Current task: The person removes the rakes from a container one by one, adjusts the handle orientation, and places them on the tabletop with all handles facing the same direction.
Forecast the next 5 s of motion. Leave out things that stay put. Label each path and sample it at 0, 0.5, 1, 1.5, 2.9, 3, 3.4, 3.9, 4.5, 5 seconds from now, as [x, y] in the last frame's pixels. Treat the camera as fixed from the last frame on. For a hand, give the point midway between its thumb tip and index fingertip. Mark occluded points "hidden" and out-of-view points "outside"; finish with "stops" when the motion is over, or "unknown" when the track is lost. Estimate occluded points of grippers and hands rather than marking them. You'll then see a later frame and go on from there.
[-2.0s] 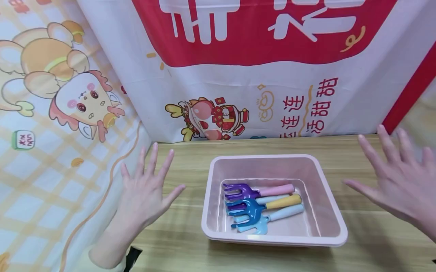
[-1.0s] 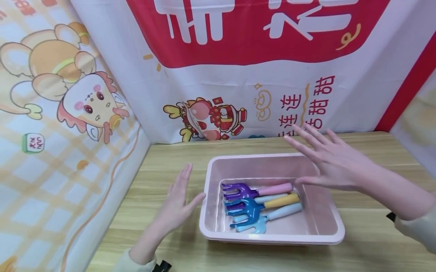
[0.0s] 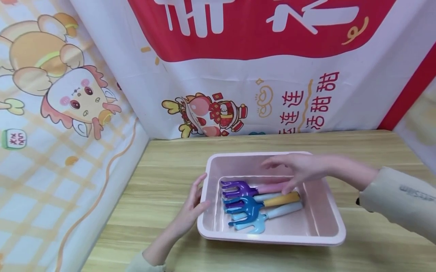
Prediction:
dark blue rake with yellow handle: [262, 204] [262, 204] [262, 205] [262, 210] [264, 215] [264, 215] [263, 210] [263, 192] [286, 166] [325, 149]
right hand: [267, 180] [266, 199] [264, 203] [266, 209] [270, 217] [271, 218] [272, 212] [272, 193] [295, 170] [330, 155]

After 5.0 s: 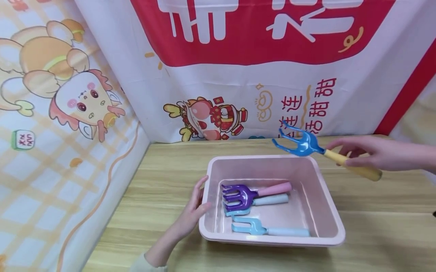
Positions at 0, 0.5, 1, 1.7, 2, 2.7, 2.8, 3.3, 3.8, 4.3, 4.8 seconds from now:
dark blue rake with yellow handle: [324, 152] [357, 155] [357, 170] [345, 170] [340, 171] stops
right hand: [329, 157] [358, 162] [357, 177] [345, 176] [342, 175] [340, 175] [340, 175] [338, 167] [330, 145] [296, 154] [268, 181]

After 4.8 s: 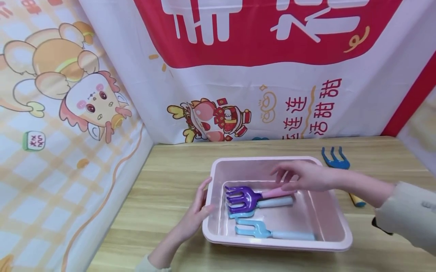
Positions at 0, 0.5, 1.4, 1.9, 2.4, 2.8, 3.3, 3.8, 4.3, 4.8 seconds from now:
light blue fork rake: [272, 233] [272, 233] [272, 233] [272, 233] [272, 233] [273, 233] [274, 224] stops
right hand: [272, 183] [264, 211] [277, 230] [278, 226] [267, 223] [266, 227] [266, 219] [272, 218] [280, 223] [282, 220]

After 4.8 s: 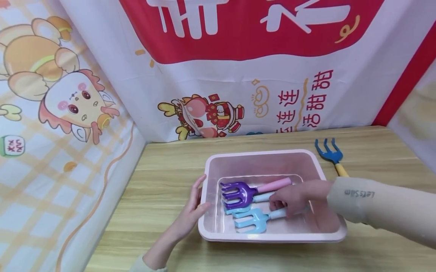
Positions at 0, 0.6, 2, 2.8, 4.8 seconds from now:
light blue fork rake: [270, 216] [272, 197] [341, 146] [366, 154] [365, 162]
right hand: [277, 214] [283, 195] [349, 154] [372, 163] [367, 164]

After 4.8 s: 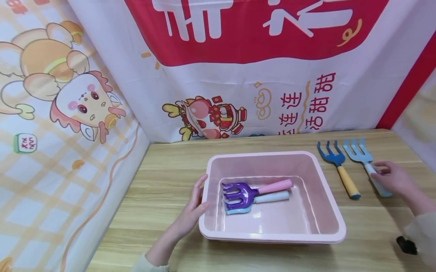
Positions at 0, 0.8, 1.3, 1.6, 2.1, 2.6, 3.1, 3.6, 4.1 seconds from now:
right hand: [370, 167] [342, 158] [302, 161] [283, 165] [267, 175] [261, 183] [262, 187] [261, 190] [266, 184]

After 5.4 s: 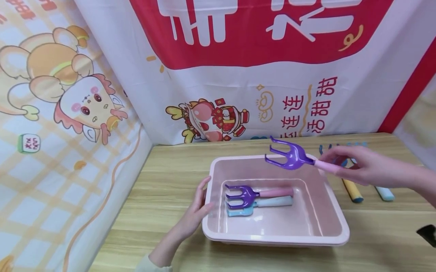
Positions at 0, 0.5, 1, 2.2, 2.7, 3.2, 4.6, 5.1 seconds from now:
purple rake with pink handle: [314, 162] [354, 165] [379, 169] hidden hidden [399, 171] stops
right hand: [320, 169] [361, 172] [382, 173] unknown

